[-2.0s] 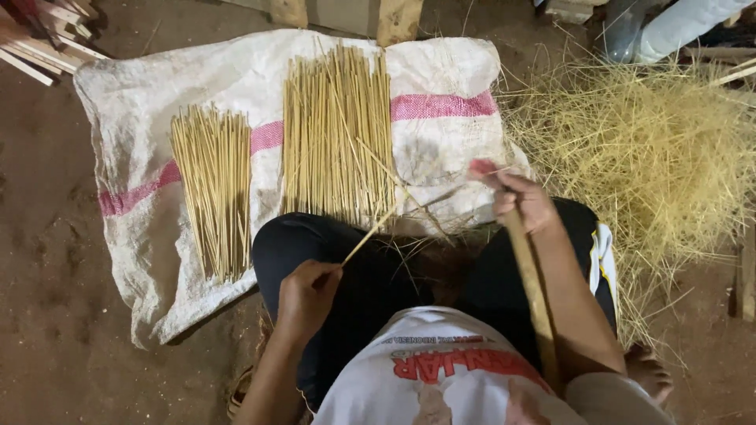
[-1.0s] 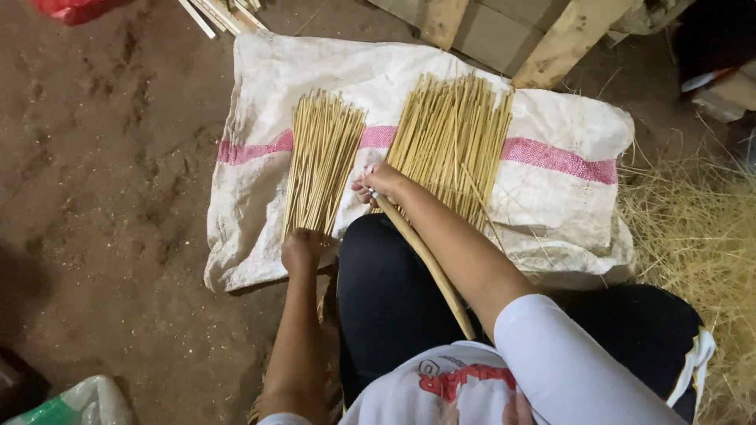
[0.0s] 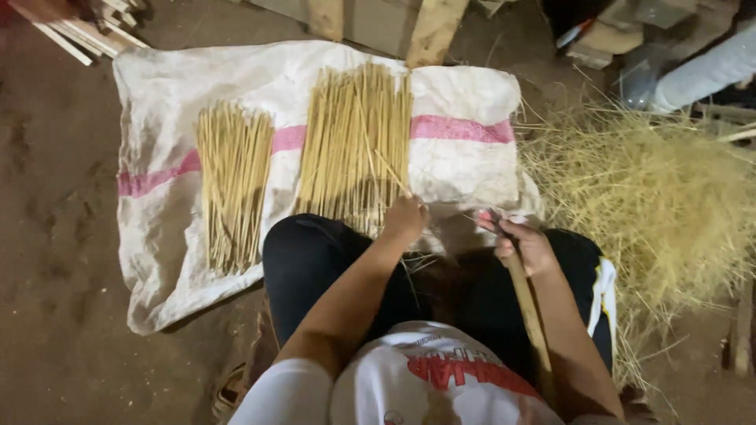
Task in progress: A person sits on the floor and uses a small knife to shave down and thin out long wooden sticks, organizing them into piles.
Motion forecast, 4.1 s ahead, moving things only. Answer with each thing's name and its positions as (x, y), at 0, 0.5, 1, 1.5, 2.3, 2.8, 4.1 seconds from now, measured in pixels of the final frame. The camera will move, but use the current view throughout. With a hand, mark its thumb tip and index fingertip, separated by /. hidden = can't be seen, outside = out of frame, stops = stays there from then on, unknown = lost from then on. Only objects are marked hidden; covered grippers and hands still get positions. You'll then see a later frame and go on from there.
knife with long curved wooden handle: (527, 302) (533, 311) (530, 323) (577, 306) (496, 332) (546, 312) (490, 329)
thin wooden stick: (397, 181) (445, 144) (471, 221) (455, 242) (462, 228) (462, 228) (449, 244)
left hand: (426, 208)/(419, 206) (430, 190)/(420, 148) (420, 258)/(420, 252) (403, 276)/(407, 273) (420, 267)/(420, 269) (417, 271)/(420, 265) (422, 274)/(431, 260)
right hand: (499, 223)/(487, 213) (514, 221)/(497, 212) (504, 226)/(506, 228) (578, 194)/(568, 196) (449, 244)/(454, 251) (515, 204)/(505, 204) (442, 261)/(446, 258)

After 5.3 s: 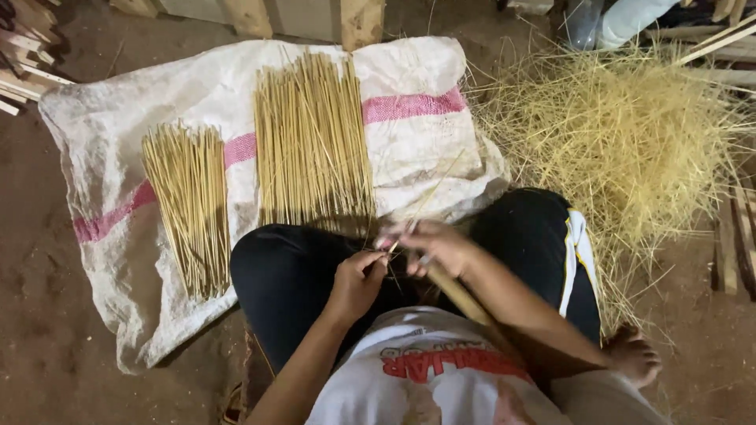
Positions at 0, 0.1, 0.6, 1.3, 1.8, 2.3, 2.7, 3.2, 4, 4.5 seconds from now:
knife with long curved wooden handle: (463, 300) (499, 283) (475, 298) (530, 272) (500, 283) (487, 290) (483, 287) (518, 274) (501, 277) (500, 271)
thin wooden stick: (413, 222) (411, 232) (408, 229) (420, 223) (407, 229) (391, 243) (389, 246) (396, 211) (405, 208) (391, 238)
left hand: (383, 260)/(388, 254) (378, 268)/(387, 265) (385, 259)/(385, 253) (370, 269)/(372, 266) (368, 258)/(373, 259) (383, 259)/(384, 256) (384, 259)/(384, 254) (368, 244)/(376, 250) (320, 243)/(318, 223) (377, 261)/(377, 256)
right hand: (398, 234)/(388, 231) (441, 199)/(438, 199) (403, 225)/(399, 226) (482, 169)/(479, 170) (441, 200)/(444, 200) (427, 201)/(432, 202) (433, 207)/(436, 206) (485, 175)/(476, 170) (460, 190)/(472, 190) (453, 179)/(456, 180)

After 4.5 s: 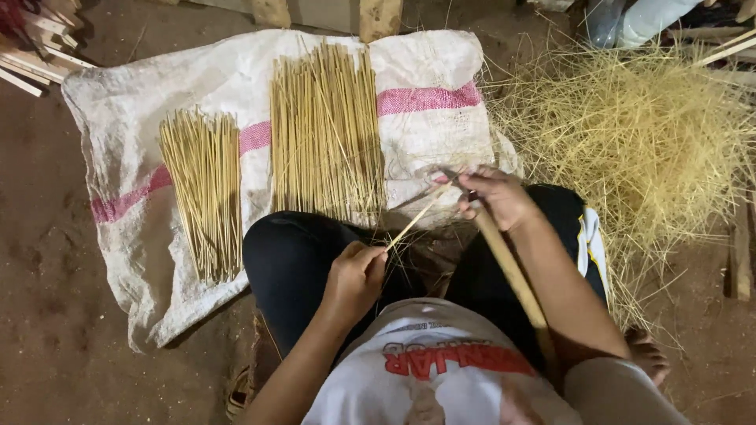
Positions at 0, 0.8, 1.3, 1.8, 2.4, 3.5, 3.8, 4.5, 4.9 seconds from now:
knife with long curved wooden handle: (510, 270) (516, 265) (508, 279) (502, 288) (467, 306) (490, 286) (460, 303) (475, 293) (479, 292)
thin wooden stick: (402, 234) (399, 240) (401, 243) (402, 244) (401, 252) (395, 255) (378, 253) (359, 282) (349, 291)
left hand: (387, 256)/(387, 251) (384, 259)/(387, 257) (388, 262)/(392, 265) (385, 264)/(397, 258) (387, 265)/(396, 257) (381, 277)/(392, 267) (387, 255)/(394, 257) (391, 254)/(388, 252) (387, 257)/(382, 260)
right hand: (466, 176)/(470, 177) (475, 159)/(484, 163) (462, 184)/(468, 186) (453, 181)/(447, 188) (409, 246)/(404, 245) (431, 211)/(437, 213) (401, 244)/(403, 244) (414, 217)/(407, 224) (425, 213)/(432, 217)

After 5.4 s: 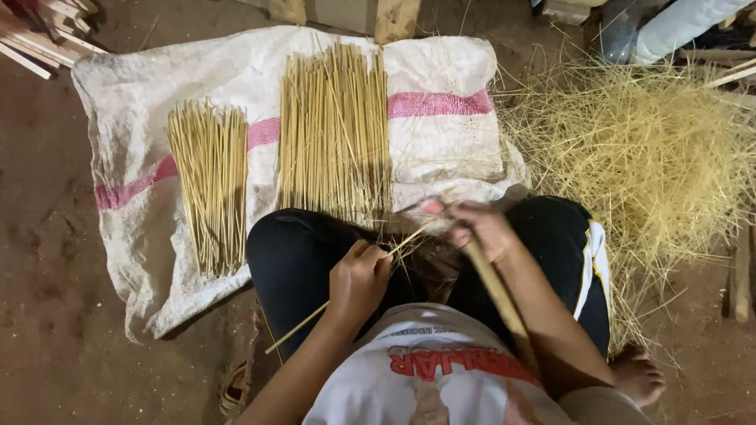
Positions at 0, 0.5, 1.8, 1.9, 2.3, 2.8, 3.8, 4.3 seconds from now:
knife with long curved wooden handle: (496, 292) (489, 287) (475, 303) (465, 303) (568, 260) (477, 292) (428, 243) (351, 247)
thin wooden stick: (347, 287) (397, 270) (439, 199) (437, 197) (425, 226) (431, 206) (314, 192) (235, 202)
left hand: (388, 258)/(383, 262) (405, 261)/(414, 257) (390, 259)/(386, 255) (389, 255)/(386, 252) (362, 285)/(356, 284) (381, 256)/(379, 251) (297, 236)/(296, 237) (229, 253)/(233, 257)
right hand: (452, 209)/(460, 210) (471, 174)/(425, 200) (410, 222)/(399, 228) (407, 237)/(408, 239) (542, 138)/(534, 146) (419, 220)/(428, 223) (346, 163)/(339, 168) (256, 192)/(257, 192)

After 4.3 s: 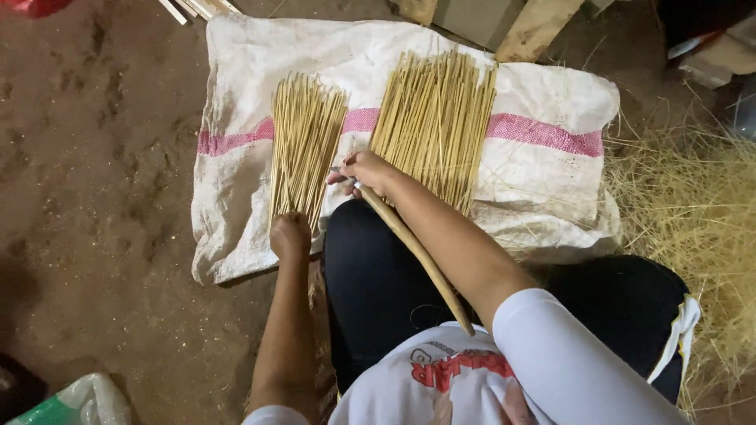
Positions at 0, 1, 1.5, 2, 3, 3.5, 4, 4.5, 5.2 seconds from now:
knife with long curved wooden handle: (413, 247) (573, 314) (604, 332) (663, 355) (602, 348) (633, 352) (563, 348) (542, 351) (564, 347)
thin wooden stick: hidden hidden (529, 235) (534, 236) (545, 237) (526, 257) (538, 250) (547, 239) (530, 252)
left hand: (296, 218)/(298, 222) (440, 163)/(432, 160) (489, 238)/(497, 237) (504, 304)/(485, 255) (508, 259)/(508, 251) (468, 283)/(469, 276) (485, 276)/(487, 275) (483, 276)/(485, 280) (486, 274)/(483, 271)
right hand: (341, 169)/(340, 168) (556, 225)/(550, 225) (600, 219)/(596, 229) (705, 256)/(704, 253) (585, 233)/(589, 239) (615, 230)/(621, 236) (528, 253)/(530, 259) (503, 273)/(499, 268) (525, 252)/(529, 254)

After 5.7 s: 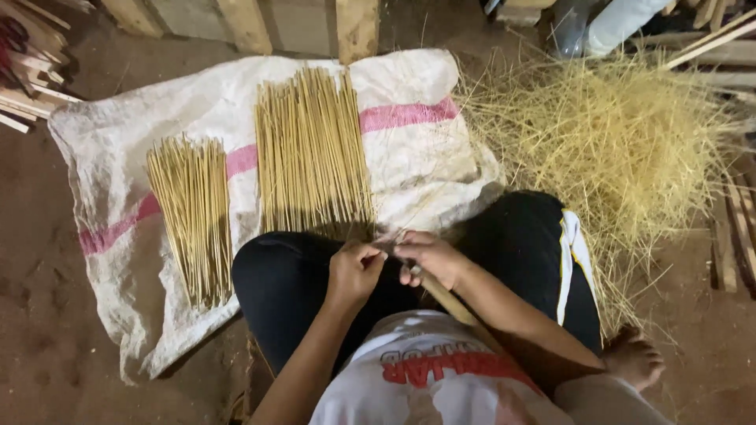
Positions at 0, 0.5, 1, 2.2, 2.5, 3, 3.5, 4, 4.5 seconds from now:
knife with long curved wooden handle: (451, 305) (505, 271) (501, 275) (505, 285) (509, 269) (484, 290) (476, 292) stops
thin wooden stick: (411, 218) (407, 229) (402, 234) (405, 198) (405, 207) (401, 232) (397, 240) (396, 245) (395, 246)
left hand: (380, 255)/(377, 252) (365, 273)/(362, 270) (363, 279)/(362, 271) (373, 203)/(379, 206) (301, 219)/(326, 215) (396, 244)/(397, 237) (385, 257)/(385, 254) (382, 265)/(386, 261) (377, 269)/(382, 266)
right hand: (397, 247)/(403, 247) (461, 179)/(457, 181) (460, 188)/(459, 188) (477, 173)/(445, 181) (480, 191)/(483, 192) (429, 207)/(429, 212) (417, 220)/(418, 223) (423, 213)/(416, 218) (416, 216)/(420, 217)

